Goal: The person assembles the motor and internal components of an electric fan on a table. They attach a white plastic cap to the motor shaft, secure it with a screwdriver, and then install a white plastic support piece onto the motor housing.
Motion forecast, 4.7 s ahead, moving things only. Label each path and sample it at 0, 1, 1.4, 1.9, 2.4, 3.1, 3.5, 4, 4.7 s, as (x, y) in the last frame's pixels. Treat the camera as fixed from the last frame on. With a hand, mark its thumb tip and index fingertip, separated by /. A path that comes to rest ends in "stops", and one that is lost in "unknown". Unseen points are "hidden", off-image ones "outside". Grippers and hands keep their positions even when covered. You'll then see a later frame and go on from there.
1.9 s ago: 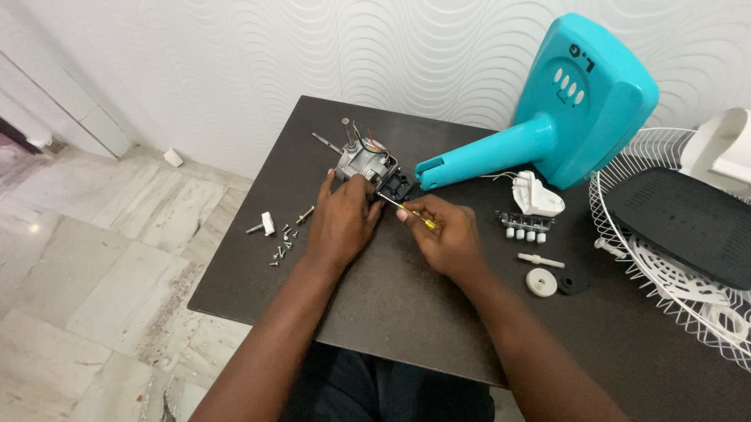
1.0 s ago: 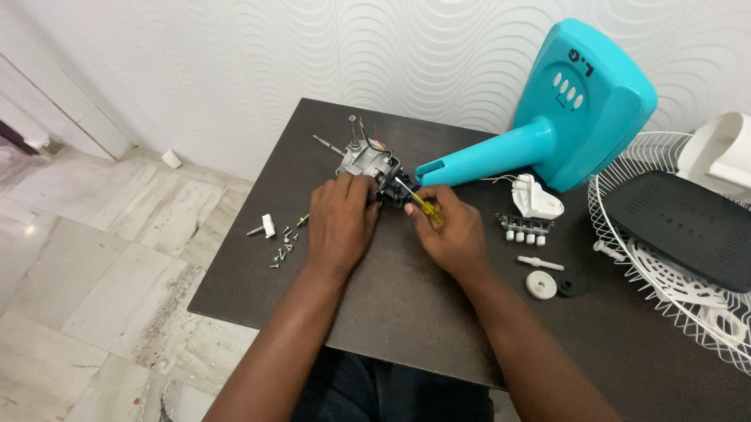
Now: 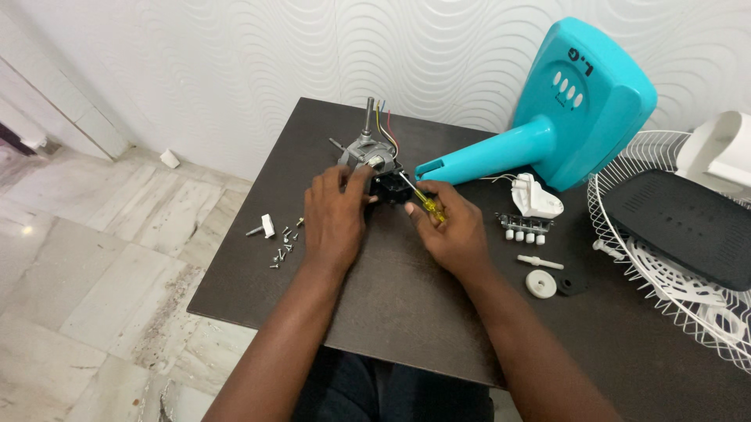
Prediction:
yellow-handled screwdriver: (425, 200) (426, 203) (424, 211) (425, 220) (455, 249) (462, 276) (462, 276) (462, 276) hidden
round white plastic cap: (541, 282) (541, 282) (541, 282) (541, 282) (541, 282) (521, 281) (474, 248) (408, 201) (384, 181)
left hand: (369, 195)/(367, 168) (366, 196)/(367, 176) (376, 207)/(363, 178) (379, 209)/(368, 171) (376, 211)/(370, 169) (378, 216)/(370, 171) (376, 211)/(371, 173) (373, 205)/(365, 173) (367, 200)/(361, 176)
right hand: (410, 209)/(421, 188) (413, 208)/(419, 178) (413, 209)/(425, 206) (412, 223)/(426, 219) (438, 245)/(454, 230) (510, 282)/(524, 268) (479, 264)/(485, 258) (411, 209)/(412, 195) (383, 200)/(382, 180)

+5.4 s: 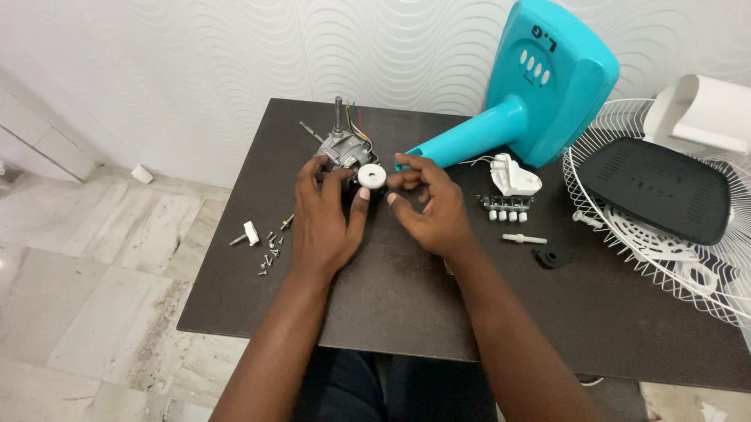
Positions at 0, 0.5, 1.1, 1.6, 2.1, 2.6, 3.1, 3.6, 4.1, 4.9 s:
left hand: (365, 194)/(347, 172) (367, 193)/(345, 171) (368, 197)/(345, 171) (367, 205)/(344, 171) (323, 244)/(308, 222) (287, 263)/(267, 237) (280, 267)/(261, 239) (249, 256)/(253, 244) (266, 270)/(251, 258) (265, 259)/(257, 255)
right hand: (394, 202)/(400, 159) (391, 196)/(402, 163) (382, 208)/(390, 160) (379, 207)/(381, 164) (378, 204)/(377, 168) stops

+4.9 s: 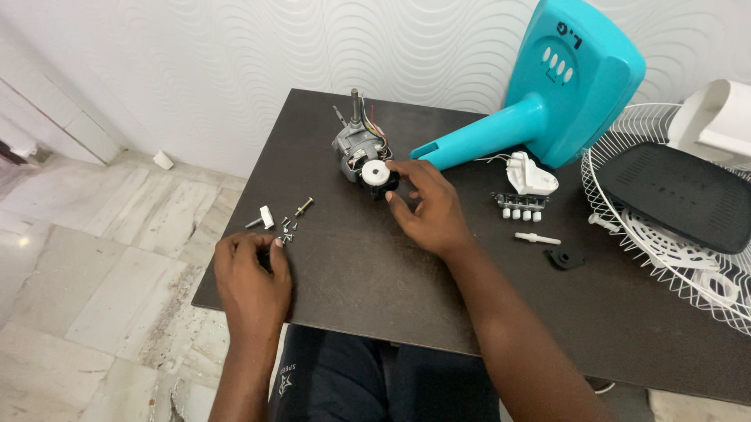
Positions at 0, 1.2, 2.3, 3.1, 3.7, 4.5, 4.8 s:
left hand: (277, 243)/(269, 239) (371, 161)/(367, 158) (379, 169)/(375, 163) (372, 166)/(369, 161) (372, 164)/(367, 159) (366, 173)/(369, 158) (368, 181)/(367, 165)

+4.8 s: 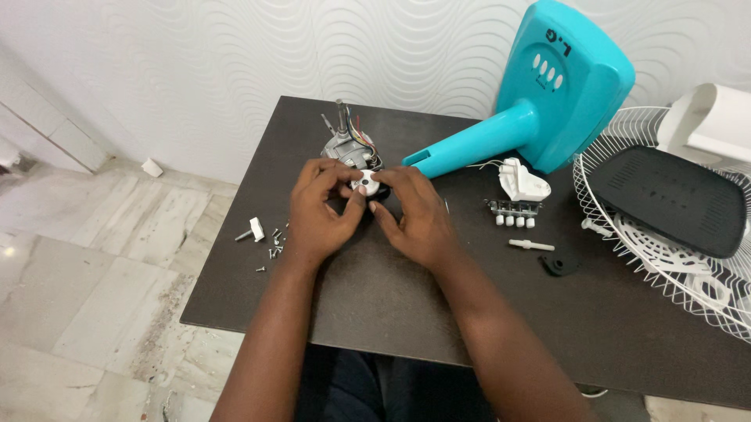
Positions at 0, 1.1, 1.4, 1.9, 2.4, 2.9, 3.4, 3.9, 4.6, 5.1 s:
left hand: (359, 190)/(358, 174) (361, 181)/(359, 170) (363, 181)/(362, 171) (355, 183)/(355, 171) (359, 177)/(356, 166) (361, 181)/(363, 170) (360, 184)/(358, 159) (361, 177)/(357, 154) (360, 177)/(355, 162) (360, 178)/(356, 164)

